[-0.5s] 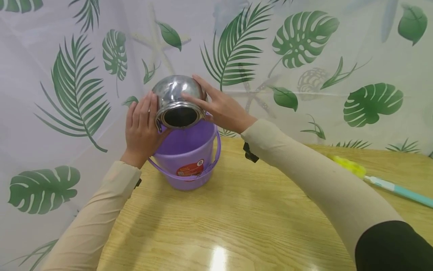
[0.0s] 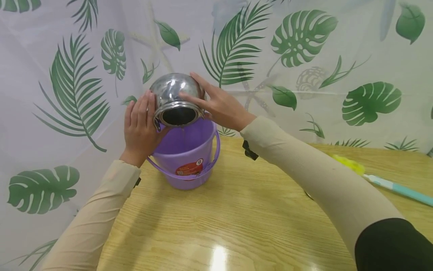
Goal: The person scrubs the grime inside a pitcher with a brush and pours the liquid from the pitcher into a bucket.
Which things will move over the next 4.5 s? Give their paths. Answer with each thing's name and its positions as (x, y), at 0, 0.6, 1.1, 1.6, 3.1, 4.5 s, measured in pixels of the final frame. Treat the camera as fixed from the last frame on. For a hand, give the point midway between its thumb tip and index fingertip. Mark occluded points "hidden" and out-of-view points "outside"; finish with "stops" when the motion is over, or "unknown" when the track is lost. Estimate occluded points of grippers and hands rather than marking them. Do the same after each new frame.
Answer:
round stainless steel pitcher: (177, 99) (176, 99) (174, 98) (173, 97) (171, 98) (168, 95)
left hand: (175, 111) (174, 111) (173, 110) (172, 109) (169, 110) (166, 108)
right hand: (201, 108) (198, 106) (197, 101) stops

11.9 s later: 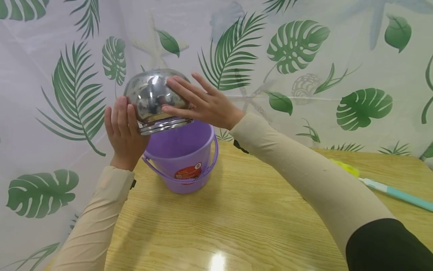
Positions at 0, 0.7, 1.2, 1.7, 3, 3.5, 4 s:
round stainless steel pitcher: (158, 100) (159, 101) (167, 99) (174, 110) (270, 153) (276, 170) hidden
left hand: (154, 111) (154, 112) (165, 111) (174, 116) (265, 150) (273, 167) unknown
right hand: (184, 105) (184, 106) (191, 103) (196, 112) (281, 149) (288, 163) unknown

